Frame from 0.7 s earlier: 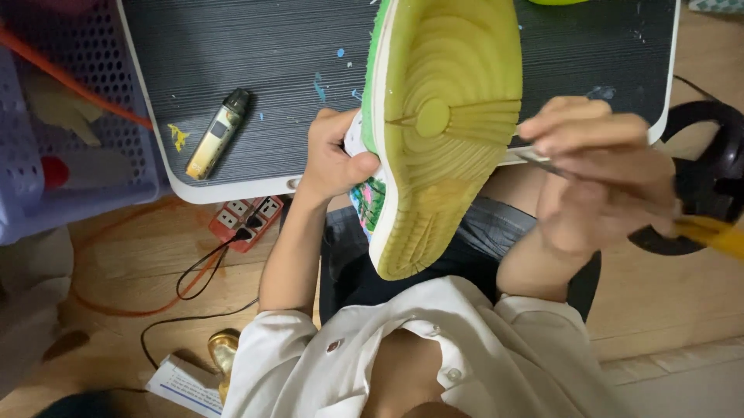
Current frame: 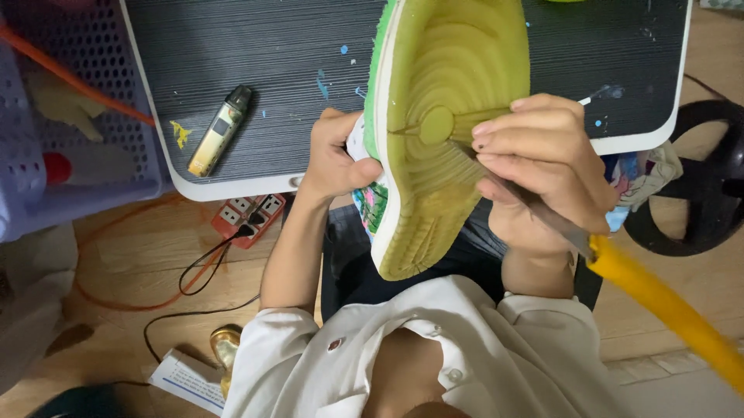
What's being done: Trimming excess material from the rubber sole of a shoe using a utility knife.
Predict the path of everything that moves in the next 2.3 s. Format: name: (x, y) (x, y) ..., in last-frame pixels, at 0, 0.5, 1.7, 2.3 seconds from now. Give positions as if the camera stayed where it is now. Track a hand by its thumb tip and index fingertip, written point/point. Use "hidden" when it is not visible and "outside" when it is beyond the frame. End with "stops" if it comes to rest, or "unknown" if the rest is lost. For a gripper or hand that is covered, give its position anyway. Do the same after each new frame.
knife with yellow handle: (604, 258) (572, 280) (582, 289) (592, 290)
left hand: (379, 167)/(390, 145) (380, 172)/(383, 156) (382, 180)/(374, 166) (387, 187)/(373, 170)
right hand: (484, 186)/(483, 164) (477, 197)/(480, 173) (474, 213)/(478, 185) (480, 214)/(481, 195)

